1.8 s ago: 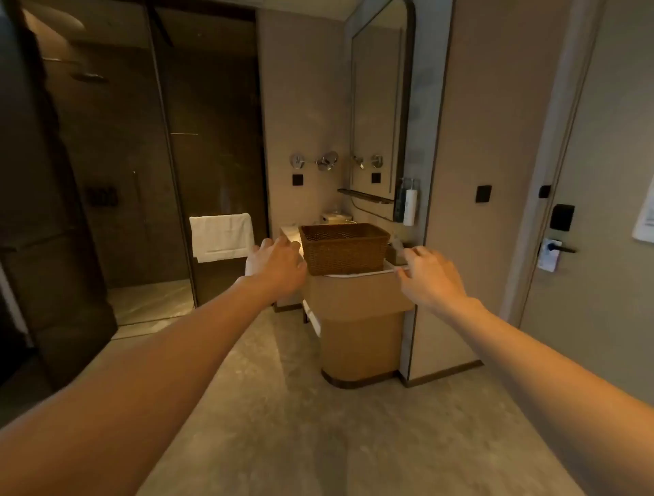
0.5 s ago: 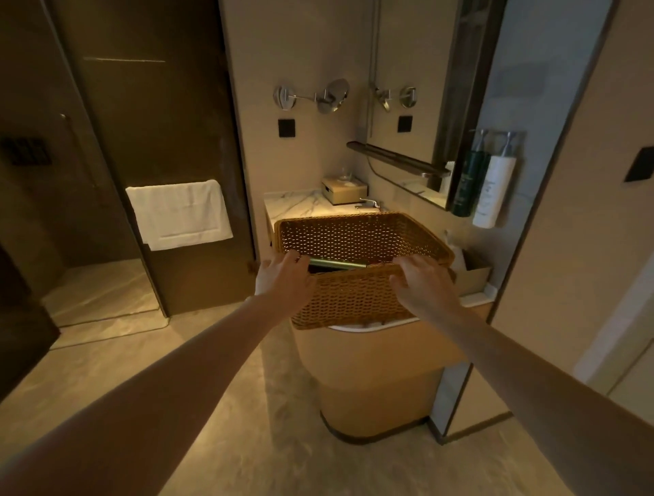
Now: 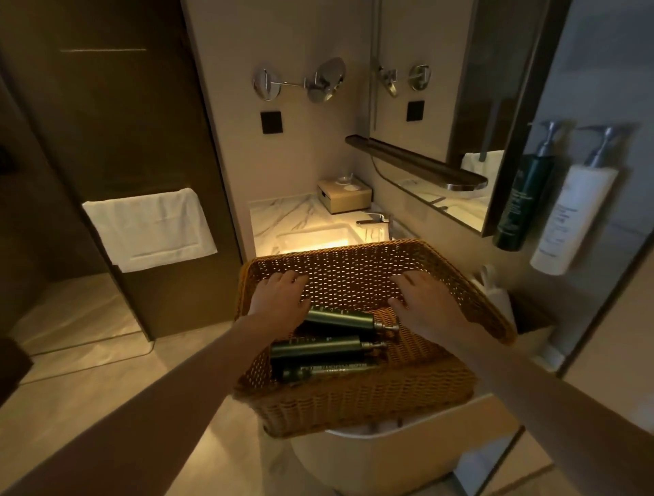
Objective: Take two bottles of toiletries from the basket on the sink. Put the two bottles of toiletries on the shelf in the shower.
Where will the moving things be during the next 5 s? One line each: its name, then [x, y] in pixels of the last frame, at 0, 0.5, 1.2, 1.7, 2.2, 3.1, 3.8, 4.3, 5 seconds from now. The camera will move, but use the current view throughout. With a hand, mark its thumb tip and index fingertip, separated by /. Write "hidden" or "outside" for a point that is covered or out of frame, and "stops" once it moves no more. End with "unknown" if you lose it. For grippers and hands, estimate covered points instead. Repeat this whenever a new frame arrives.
dark green pump bottle: [332, 321] [332, 321] [341, 317] [333, 262] [300, 237] [293, 213] [64, 261] outside outside
dark green pump bottle: [319, 350] [319, 350] [319, 350] [319, 350] [320, 354] [352, 232] [150, 238] outside outside
left hand: [309, 296]/[306, 273] [339, 304]/[346, 281] [345, 327]/[355, 308] [344, 272]/[348, 239] [310, 243]/[309, 210] [306, 211]/[296, 183] [79, 249]/[30, 218] outside outside
right hand: [387, 296]/[391, 272] [386, 288]/[389, 269] [383, 308]/[398, 295] [338, 317]/[342, 325] [327, 324]/[337, 334] [343, 214]/[370, 195] [120, 217]/[137, 182] outside outside

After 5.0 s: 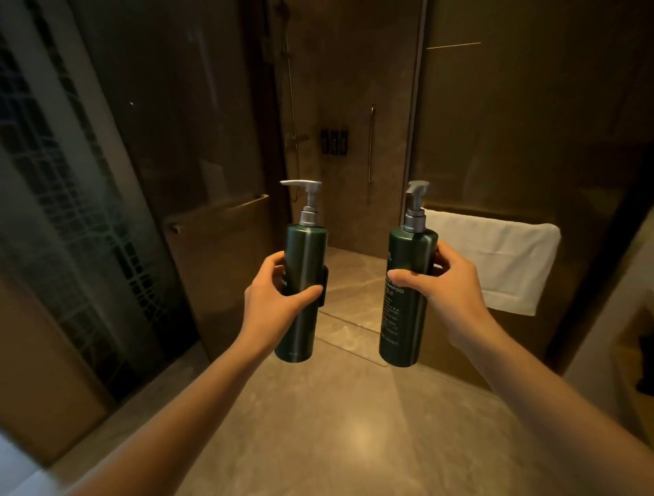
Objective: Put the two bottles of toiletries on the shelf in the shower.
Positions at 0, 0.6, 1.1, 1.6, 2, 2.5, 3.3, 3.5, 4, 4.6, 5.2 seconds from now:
dark green pump bottle: [301, 290] [298, 199] [298, 170] [310, 149] [311, 141] [308, 141] [278, 109] [267, 102] [251, 107] stops
dark green pump bottle: [407, 295] [354, 197] [334, 167] [335, 143] [334, 138] [332, 137] [301, 105] [291, 99] [279, 97] [269, 100] [262, 102]
left hand: [321, 286]/[296, 249] [309, 190]/[292, 174] [305, 162]/[294, 151] [316, 142]/[305, 135] [316, 136]/[309, 130] [314, 135]/[302, 130] [287, 104]/[276, 97] [277, 97]/[266, 89] [261, 101]/[251, 94] [259, 102]/[248, 94] [259, 107]/[249, 98]
right hand: [389, 265]/[406, 241] [342, 182]/[354, 169] [327, 158]/[335, 150] [330, 138]/[335, 132] [329, 133]/[334, 128] [327, 131]/[331, 128] [297, 101]/[294, 95] [287, 94]/[284, 87] [275, 92]/[273, 85] [263, 95]/[259, 88] [261, 106]/[253, 96]

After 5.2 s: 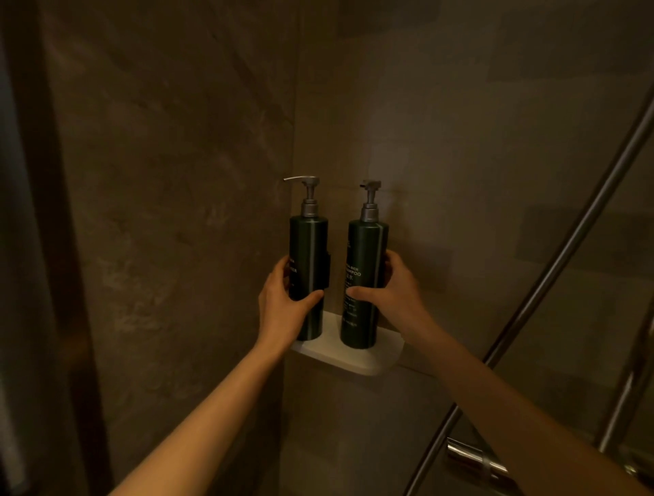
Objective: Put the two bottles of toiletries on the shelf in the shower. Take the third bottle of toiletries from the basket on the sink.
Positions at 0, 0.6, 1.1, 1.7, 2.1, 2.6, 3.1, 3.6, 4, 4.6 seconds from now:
dark green pump bottle: [308, 275] [293, 270] [289, 287] [289, 287] hidden hidden hidden hidden hidden hidden
dark green pump bottle: [363, 282] [350, 275] [357, 292] hidden hidden hidden hidden hidden hidden hidden
left hand: [322, 291]/[294, 252] [307, 285]/[276, 249] [278, 429]/[262, 391] outside unknown
right hand: [347, 293]/[371, 251] [336, 281]/[366, 246] [335, 395]/[333, 369] outside unknown

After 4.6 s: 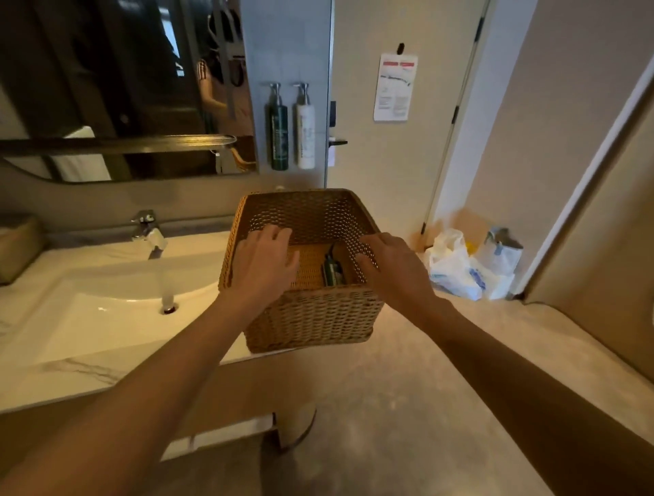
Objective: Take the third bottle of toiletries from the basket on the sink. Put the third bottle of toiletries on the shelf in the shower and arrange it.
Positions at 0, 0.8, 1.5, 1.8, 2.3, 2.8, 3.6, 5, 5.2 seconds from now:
dark green pump bottle: [332, 273] [336, 293] [323, 233] [300, 177] [224, 202] hidden hidden hidden hidden
left hand: [298, 249]/[289, 227] [291, 244]/[281, 232] [289, 233]/[280, 220] [281, 203]/[286, 209] [207, 266]/[217, 263] unknown
right hand: [360, 249]/[361, 238] [319, 266]/[336, 248] [308, 222]/[315, 210] [289, 167]/[297, 152] [224, 190]/[214, 156] unknown

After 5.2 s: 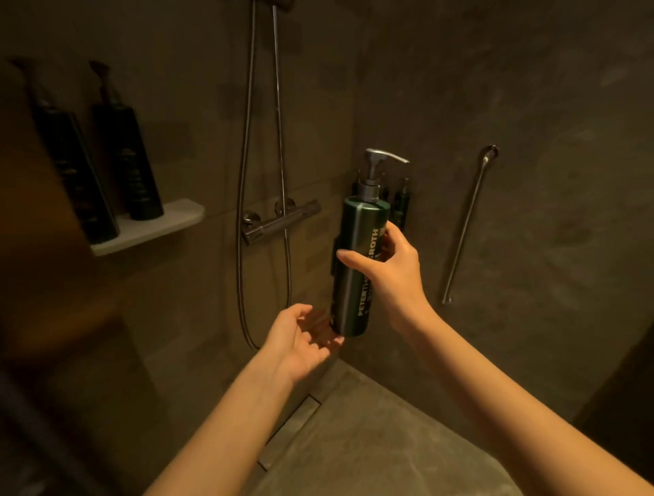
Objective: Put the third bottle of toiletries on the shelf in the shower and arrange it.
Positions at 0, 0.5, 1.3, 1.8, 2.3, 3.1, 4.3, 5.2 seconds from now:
dark green pump bottle: [78, 176] [78, 176] [78, 176] [78, 176] [78, 176] [78, 176] [54, 168] [60, 170]
dark green pump bottle: [130, 162] [130, 162] [130, 162] [130, 162] [130, 162] [130, 162] [111, 164] [108, 164]
dark green pump bottle: [358, 265] [299, 201] [211, 140] [176, 160] stops
left hand: [318, 308]/[328, 310] [276, 239]/[279, 241] [216, 178]/[210, 180] [202, 193]/[171, 183] [192, 190]/[172, 180] [132, 189]/[77, 170] [80, 180]/[21, 163] [81, 176]/[23, 160]
right hand: [338, 251]/[366, 217] [288, 193]/[297, 173] [212, 125]/[198, 107] [174, 147]/[163, 122] [170, 151]/[162, 124] [160, 167]/[144, 128] [98, 158]/[119, 115] [100, 160]/[112, 123]

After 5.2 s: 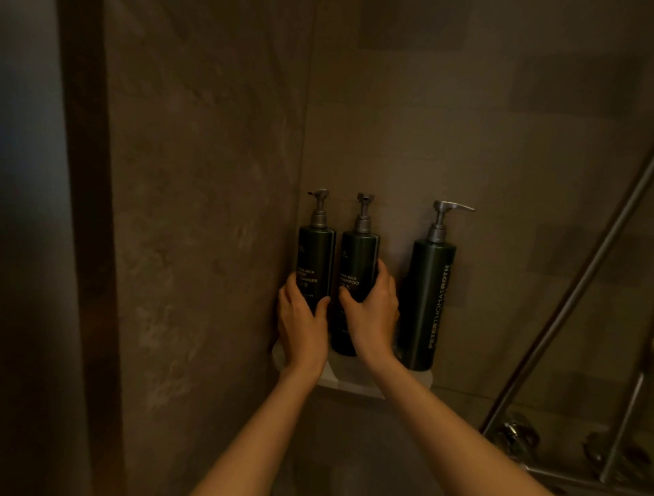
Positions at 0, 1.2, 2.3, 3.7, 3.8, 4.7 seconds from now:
dark green pump bottle: [425, 304] [425, 304] [425, 304] [404, 300] [402, 300] [407, 301]
left hand: [325, 296]/[295, 271] [325, 295]/[296, 270] [322, 294]/[294, 266] [366, 310]/[342, 269] stops
right hand: [344, 287]/[377, 255] [347, 286]/[381, 257] [344, 286]/[384, 255] [388, 301]/[422, 276] [384, 301]/[418, 278] [391, 304]/[419, 278]

